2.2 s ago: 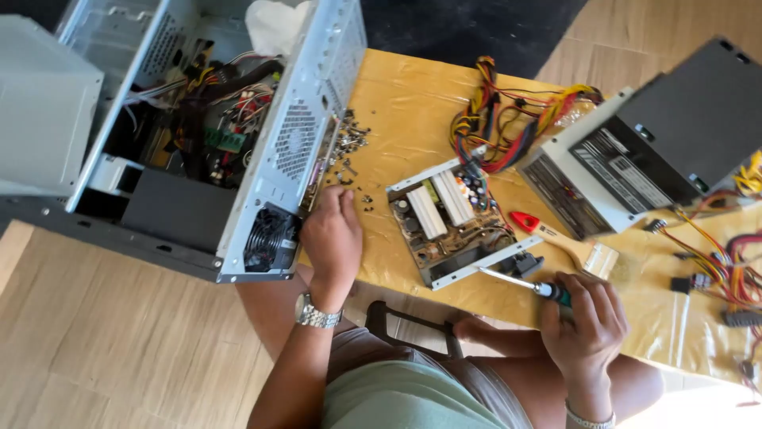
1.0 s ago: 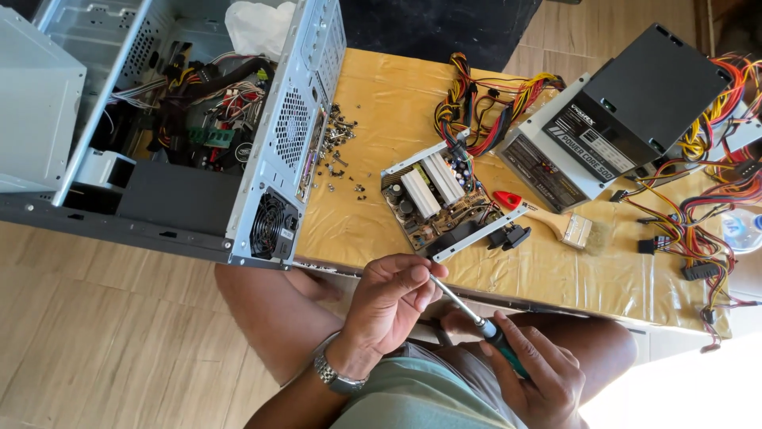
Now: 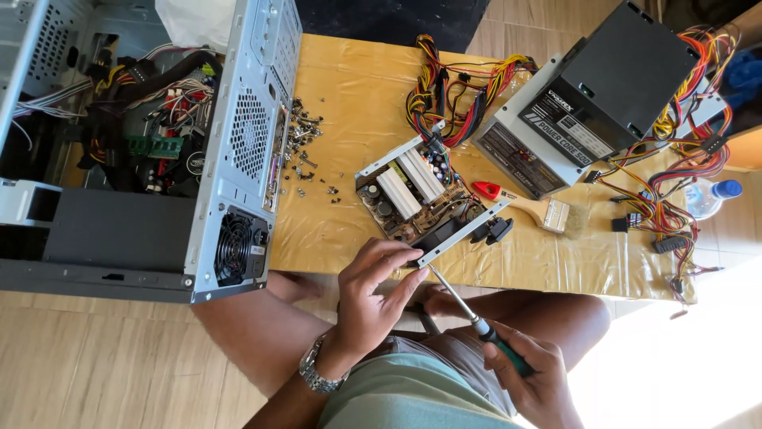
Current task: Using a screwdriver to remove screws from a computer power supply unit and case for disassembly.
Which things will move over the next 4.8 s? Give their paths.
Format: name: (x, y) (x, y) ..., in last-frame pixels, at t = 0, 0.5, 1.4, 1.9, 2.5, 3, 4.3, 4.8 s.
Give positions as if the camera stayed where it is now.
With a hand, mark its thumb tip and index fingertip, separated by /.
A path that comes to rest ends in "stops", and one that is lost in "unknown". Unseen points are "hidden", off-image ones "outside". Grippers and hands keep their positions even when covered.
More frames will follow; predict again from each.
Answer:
green-handled screwdriver: (481, 325) (484, 324) (481, 330) (478, 330) (477, 330) (525, 310) (521, 220) (523, 215)
left hand: (424, 269)/(421, 252) (420, 268)/(419, 249) (416, 265)/(413, 246) (418, 266)/(417, 245) (417, 265)/(416, 246) (444, 273)/(428, 232) (479, 266)/(473, 248) (484, 240)/(485, 231)
right hand: (486, 349)/(477, 323) (495, 340)/(491, 362) (497, 332)/(471, 356) (487, 344)/(484, 350) (484, 343)/(487, 351) (515, 334)/(529, 314) (499, 236)/(515, 210) (502, 232)/(520, 210)

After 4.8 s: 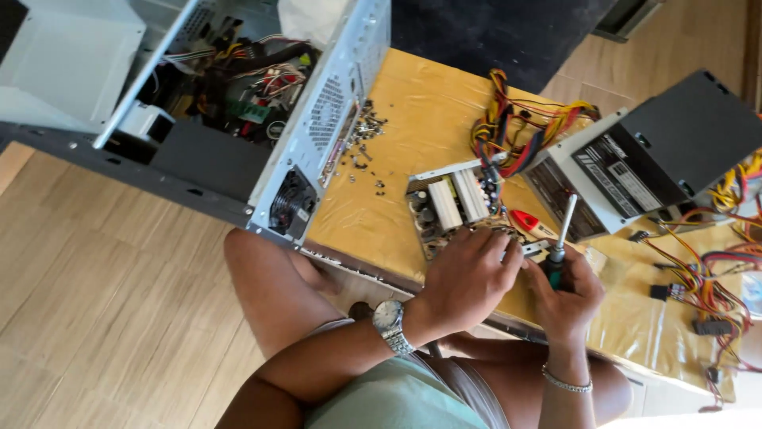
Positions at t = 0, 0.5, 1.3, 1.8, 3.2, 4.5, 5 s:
green-handled screwdriver: (557, 253) (559, 258) (578, 258) (576, 261) (547, 325) (579, 326) (568, 328)
small metal screw: hidden hidden hidden hidden (522, 246) (545, 258) hidden
left hand: (512, 258)/(514, 249) (375, 204)/(376, 192) (363, 192)/(365, 175) (370, 180)/(374, 169) (516, 243)/(525, 246) (553, 257)/(555, 243) (541, 254)/(548, 250)
right hand: (532, 264)/(555, 247) (534, 269)/(553, 251) (560, 266)/(581, 257) (555, 260)/(566, 261) (560, 351)/(561, 319) (582, 346)/(592, 330) (572, 350)/(590, 329)

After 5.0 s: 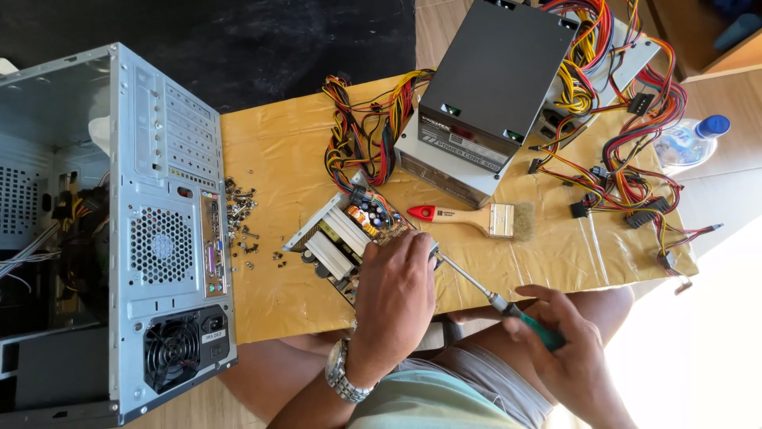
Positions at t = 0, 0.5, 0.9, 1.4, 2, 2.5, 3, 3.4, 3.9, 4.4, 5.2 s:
green-handled screwdriver: (499, 303) (493, 303) (494, 303) (496, 297) (493, 300) (491, 321) (486, 327) (485, 326) (489, 326) (506, 322) (524, 308)
left hand: (429, 256)/(432, 250) (413, 259)/(429, 246) (430, 259)/(433, 252) (430, 257)/(432, 242) (431, 256)/(431, 242) (429, 270)/(433, 254) (410, 268)/(425, 261) (412, 272)/(423, 258) (415, 273)/(423, 267) (418, 278)/(418, 267) (421, 274)/(419, 275)
right hand: (509, 324)/(521, 291) (517, 309)/(509, 342) (503, 330)/(508, 309) (506, 317)/(509, 300) (498, 333)/(512, 317) (501, 344)/(501, 337) (506, 338)/(494, 335) (489, 353)/(500, 346) (498, 343)/(493, 346) (524, 325)/(496, 320) (545, 315)/(511, 319)

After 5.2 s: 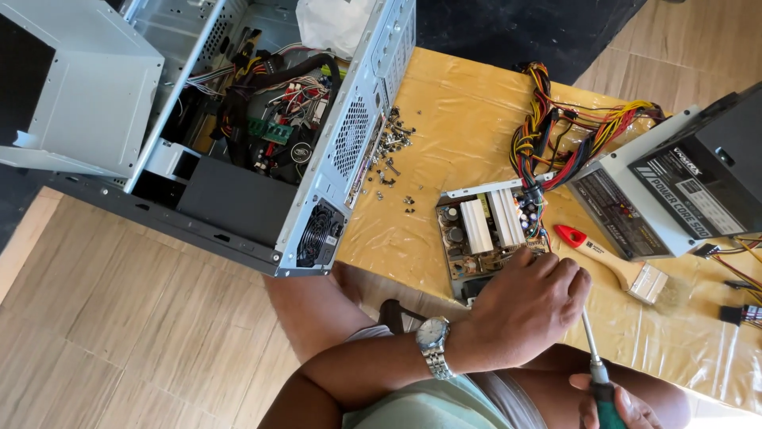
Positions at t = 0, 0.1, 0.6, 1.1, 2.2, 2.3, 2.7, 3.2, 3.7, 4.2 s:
green-handled screwdriver: (599, 373) (597, 372) (599, 367) (643, 377) (605, 379) (578, 379) (531, 376) (539, 395) (581, 405) (572, 379)
open power supply with exposed circuit board: (494, 240) (496, 241) (497, 239) (495, 239) (503, 242) (503, 242) (503, 242) (503, 242) (513, 243) (507, 237)
small metal screw: hidden hidden hidden hidden hidden hidden (482, 312) (492, 324) (548, 317) (543, 302)
left hand: (570, 294)/(567, 293) (571, 293)/(567, 295) (569, 293)/(569, 293) (580, 299)/(574, 286) (409, 197)/(416, 192) (431, 228)/(436, 222) (473, 311)/(478, 305) (480, 324)/(488, 320) (557, 311)/(558, 288) (558, 299)/(564, 285)
right hand: (621, 391)/(577, 376) (618, 389)/(582, 356) (620, 389)/(588, 372) (654, 404)/(639, 383) (605, 400)/(616, 371) (571, 402)/(589, 373) (527, 400)/(548, 373) (555, 423)/(550, 384) outside/(590, 408) (572, 407)/(580, 383)

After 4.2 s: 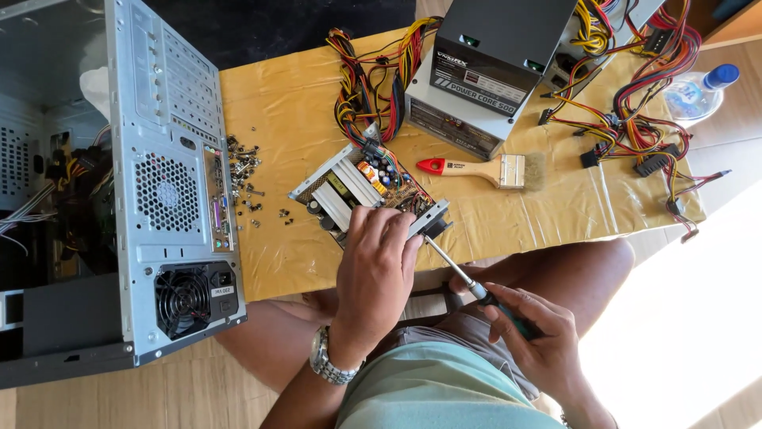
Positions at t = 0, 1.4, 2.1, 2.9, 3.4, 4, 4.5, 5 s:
left hand: (420, 232)/(415, 219) (415, 236)/(406, 236) (423, 247)/(408, 225) (425, 246)/(410, 227) (422, 248)/(411, 228) (420, 246)/(413, 226) (393, 232)/(411, 220) (396, 230)/(411, 218)
right hand: (487, 315)/(488, 290) (486, 302)/(473, 308) (468, 325)/(481, 318) (488, 297)/(461, 307) (482, 301)/(463, 316) (486, 301)/(460, 310) (466, 324)/(481, 307) (484, 302)/(480, 325)

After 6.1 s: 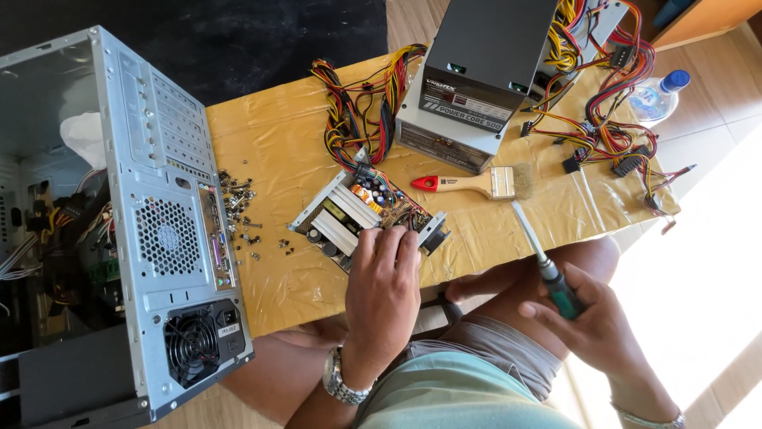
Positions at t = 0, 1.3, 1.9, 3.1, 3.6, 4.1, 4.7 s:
green-handled screwdriver: (549, 271) (491, 228) (492, 208) (515, 192) (512, 194) (509, 200) (507, 204)
open power supply with exposed circuit board: (362, 219) (368, 222) (367, 225) (391, 219) stops
left hand: (411, 245)/(416, 240) (413, 262)/(419, 248) (358, 276)/(342, 263) (266, 229)/(234, 216) (263, 237)/(230, 217) (242, 215)/(242, 221) (241, 219)/(242, 220)
right hand: (522, 311)/(544, 302) (445, 247)/(463, 235) (460, 239)/(480, 230) (486, 212)/(487, 214) (481, 215)/(485, 215) (480, 220)/(487, 225) (481, 224)/(483, 233)

